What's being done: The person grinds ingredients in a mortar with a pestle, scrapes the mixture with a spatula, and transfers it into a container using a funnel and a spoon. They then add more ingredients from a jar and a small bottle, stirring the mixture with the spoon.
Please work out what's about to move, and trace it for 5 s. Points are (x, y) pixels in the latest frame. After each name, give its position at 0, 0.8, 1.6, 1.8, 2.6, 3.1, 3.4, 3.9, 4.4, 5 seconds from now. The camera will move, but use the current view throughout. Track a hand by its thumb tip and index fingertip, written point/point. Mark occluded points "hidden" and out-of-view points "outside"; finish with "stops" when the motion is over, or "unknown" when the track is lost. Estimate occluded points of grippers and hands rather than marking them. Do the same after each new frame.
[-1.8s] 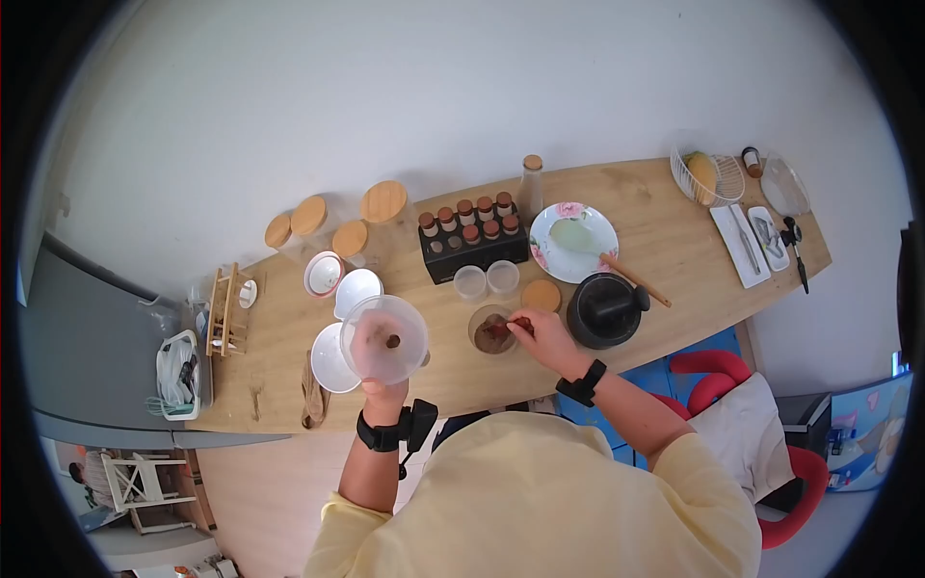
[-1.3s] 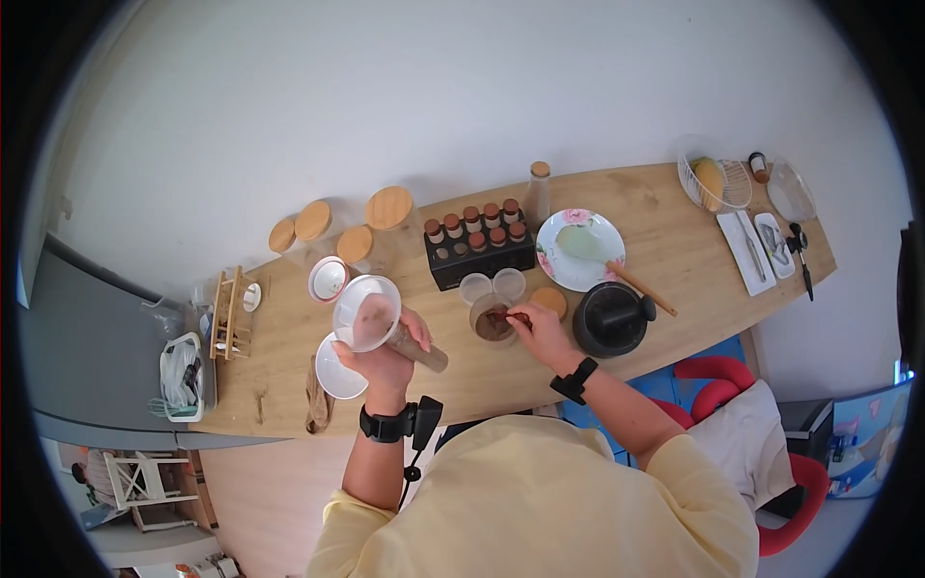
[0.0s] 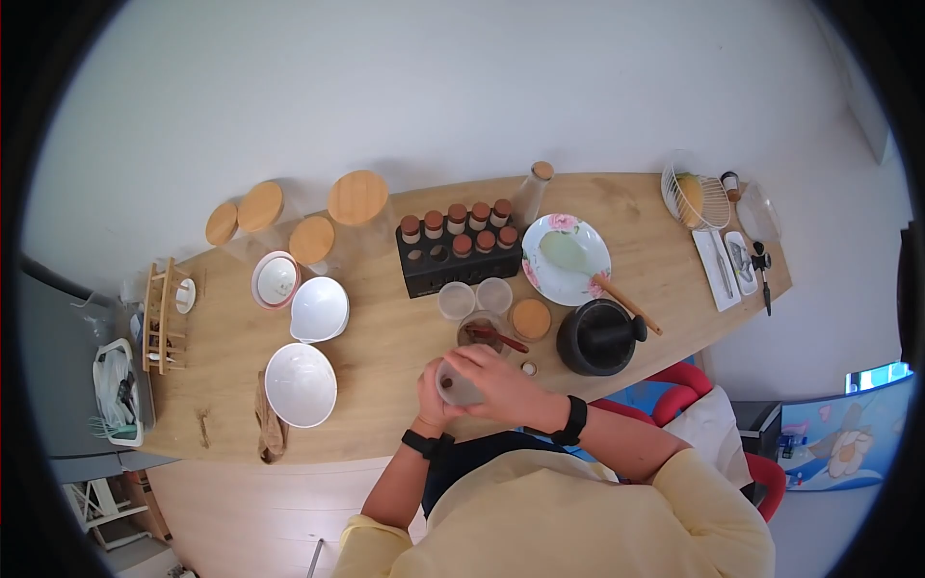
translucent plastic funnel: (458, 381) (448, 387) (502, 373) (506, 372) (487, 345) stops
glass spice tube: hidden hidden (453, 383) (457, 381) (433, 389) (430, 391) (423, 391) (427, 380) (446, 384) (466, 401)
brown tube stopper: (528, 368) (528, 368) (528, 368) (528, 368) (528, 368) (528, 368) (528, 368) (523, 363) (589, 334) (493, 392)
left hand: (468, 411)/(444, 357) (446, 396)/(440, 373) (471, 387)/(464, 363) (475, 386)/(466, 362) (453, 390)/(438, 370) (450, 393)/(435, 373) (441, 391)/(432, 374) (445, 384)/(429, 366) (461, 391)/(445, 368) (486, 410)/(473, 381)
right hand: (464, 409)/(448, 357) (458, 409)/(441, 360) (504, 402)/(493, 342) (509, 402)/(498, 341) (486, 369)/(487, 315) (487, 367)/(488, 313) (558, 337)/(564, 312) (528, 384)/(522, 362) (582, 342)/(584, 325) (494, 411)/(489, 389)

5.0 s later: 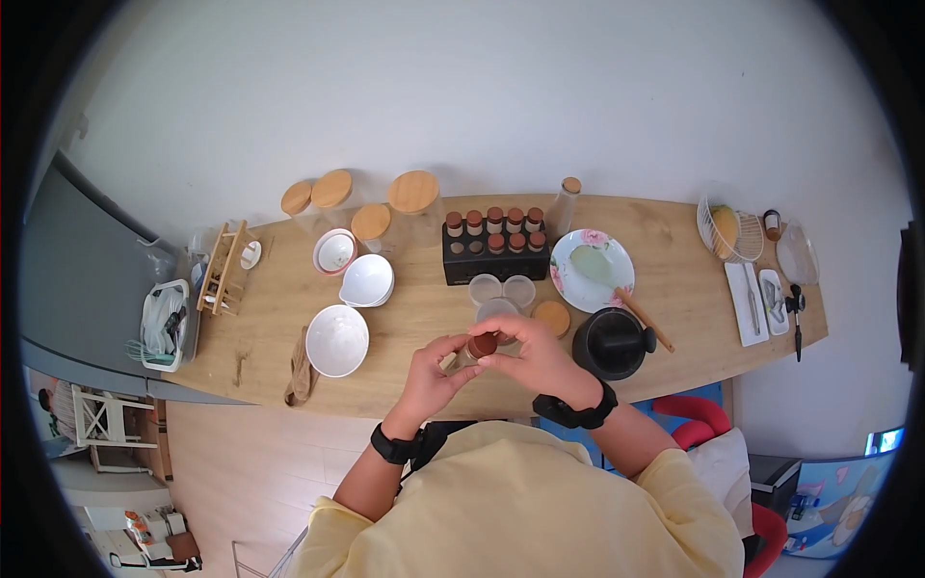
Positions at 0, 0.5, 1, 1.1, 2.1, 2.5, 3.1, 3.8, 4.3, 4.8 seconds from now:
glass spice tube: (465, 355) (469, 358) (469, 357) (472, 358) (474, 363) (477, 366) (476, 368) (455, 330) (443, 240) (450, 236)
brown tube stopper: (484, 344) (496, 344) (499, 345) (502, 344) (500, 354) (501, 359) (497, 361) (467, 317) (437, 230) (445, 226)
left hand: (480, 367)/(474, 340) (485, 368)/(481, 342) (486, 368)/(485, 341) (487, 369)/(487, 343) (488, 374)/(486, 348) (488, 378)/(490, 352) (486, 381)/(486, 354) (474, 337)/(467, 315) (452, 242)/(437, 227) (459, 239)/(446, 226)
right hand: (482, 360)/(481, 340) (492, 367)/(491, 340) (496, 367)/(491, 339) (502, 365)/(503, 339) (501, 376)/(514, 344) (498, 382)/(504, 346) (497, 377)/(514, 347) (513, 346)/(523, 326) (579, 333)/(580, 336) (580, 332)/(583, 335)

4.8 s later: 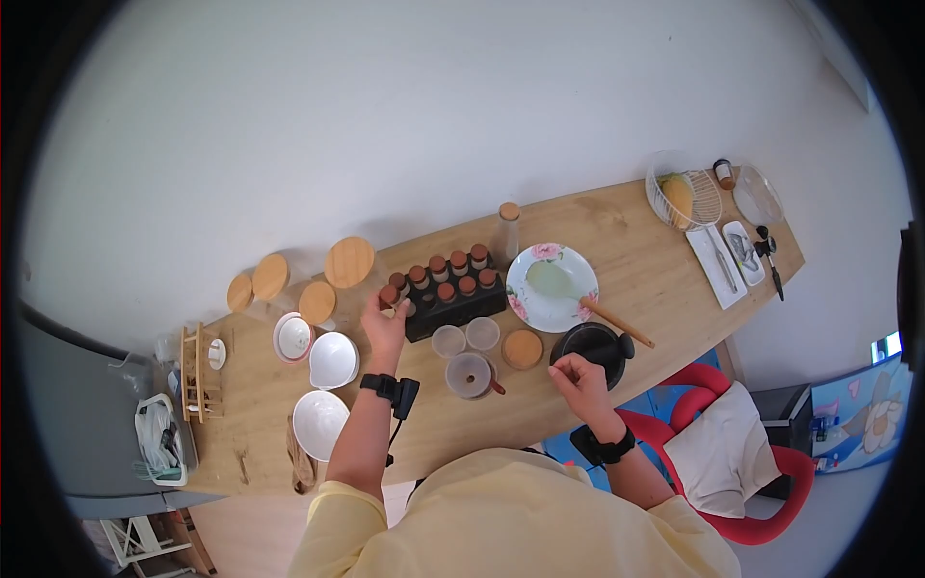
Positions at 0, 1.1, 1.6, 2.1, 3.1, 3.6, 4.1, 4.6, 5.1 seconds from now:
brown tube stopper: (389, 293) (404, 308) stops
glass spice tube: (487, 285) (485, 286) (438, 370) (449, 419) (462, 420) (446, 412) (421, 418) (411, 418) (406, 419)
brown tube stopper: (487, 276) (485, 276) (465, 342) (465, 405) (485, 415) (550, 370) (520, 394) (513, 387) hidden
left hand: (407, 301)/(390, 291) (361, 392)/(354, 387) (439, 392)/(416, 368) (466, 420)/(452, 412) (483, 426)/(468, 407) (462, 418)/(452, 403) (430, 418)/(421, 399) (422, 419)/(412, 402) (422, 423)/(411, 407)
right hand: (552, 370)/(556, 371) (484, 285)/(478, 272) (465, 359)/(456, 335) (444, 410)/(465, 403) (484, 430)/(471, 396) (536, 392)/(536, 366) (516, 403)/(515, 392) (516, 389)/(520, 378) (454, 402)/(465, 360)

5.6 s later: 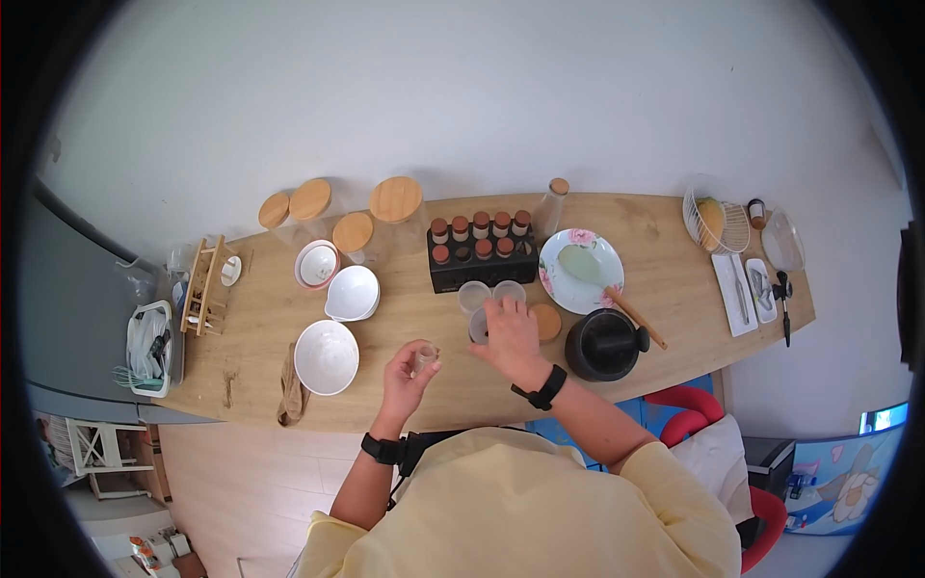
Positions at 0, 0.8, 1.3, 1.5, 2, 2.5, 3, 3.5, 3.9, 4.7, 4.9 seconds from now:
translucent plastic funnel: (484, 327) (476, 334) (498, 343) (498, 358) (488, 367) (418, 347) (443, 354) (440, 354) (440, 357) (460, 359) (454, 358)
glass spice tube: (425, 360) (447, 361) (467, 369) hidden hidden hidden hidden hidden hidden hidden hidden
left hand: (439, 365)/(432, 347) (472, 366)/(470, 340) (493, 380)/(473, 330) (496, 372)/(473, 330) (507, 389)/(474, 343) (435, 367)/(408, 336) (461, 372)/(433, 345) (457, 370)/(431, 345) (457, 374)/(432, 348) (468, 386)/(452, 343) (460, 387)/(445, 342)
right hand: (478, 346)/(488, 306) (476, 369)/(471, 304) (486, 376)/(487, 316) (480, 393)/(488, 332) (475, 399)/(482, 336) (516, 368)/(521, 334) (519, 327)/(520, 323) (520, 319)/(517, 321) (552, 311)/(541, 318) (552, 323)/(538, 328) (541, 347)/(533, 341)

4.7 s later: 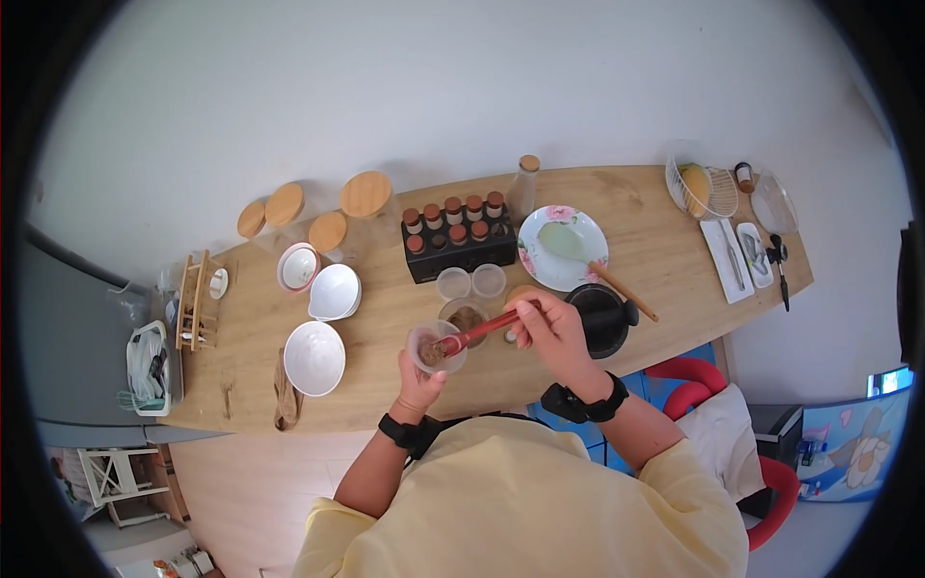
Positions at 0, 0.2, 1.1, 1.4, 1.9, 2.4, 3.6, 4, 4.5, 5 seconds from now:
translucent plastic funnel: (437, 348) (431, 348) (422, 352) (426, 349) (424, 349) (413, 345) (428, 340) (426, 340) (400, 344) (358, 343)
red spoon: (488, 327) (479, 336) (483, 319) (480, 323) (476, 318) (490, 312) (472, 333) (471, 337) (495, 306) (486, 313)
glass spice tube: hidden hidden hidden hidden hidden hidden (432, 381) (432, 380) (416, 373) (395, 364)
left hand: (446, 375)/(430, 332) (437, 376)/(422, 332) (449, 376)/(411, 333) (446, 368)/(415, 341) (442, 365)/(414, 342) (433, 362)/(404, 338) (434, 363)/(427, 326) (433, 366)/(422, 324) (414, 371)/(389, 327) (361, 350)/(358, 313)
right hand: (522, 303)/(509, 310) (509, 329)/(500, 324) (491, 326)/(498, 316) (484, 314)/(489, 312) (488, 302)/(488, 306) (524, 290)/(515, 297) (504, 342)/(499, 327) (503, 370)/(502, 348) (555, 307)/(540, 301) (504, 314)/(504, 305)

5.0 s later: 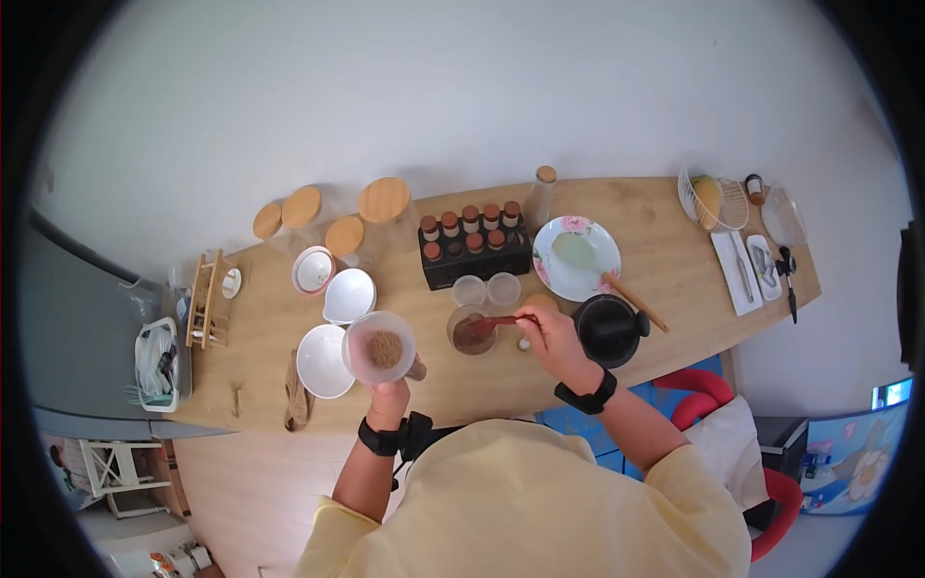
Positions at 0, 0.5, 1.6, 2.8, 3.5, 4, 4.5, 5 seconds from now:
translucent plastic funnel: (379, 347) (373, 345) (371, 340) (397, 331) (439, 339) (429, 333) (397, 336) (417, 328)
red spoon: (503, 321) (488, 329) (485, 324) (513, 313) (494, 321) (474, 331) (518, 302) (488, 326)
glass spice tube: (415, 368) (409, 366) (411, 359) (408, 369) (443, 377) (442, 370) (430, 355) hidden
left hand: (383, 354)/(378, 317) (363, 333)/(373, 320) (374, 356)/(374, 324) (407, 353)/(398, 325) (442, 360)/(438, 325) (433, 359)/(429, 319) (409, 345)/(389, 314) (433, 352)/(408, 314)
right hand: (520, 322)/(521, 313) (492, 338)/(496, 326) (500, 304)/(501, 309) (551, 291)/(538, 300) (529, 307)/(518, 310) (515, 365)/(509, 347) (558, 298)/(549, 295) (492, 333)/(497, 324)

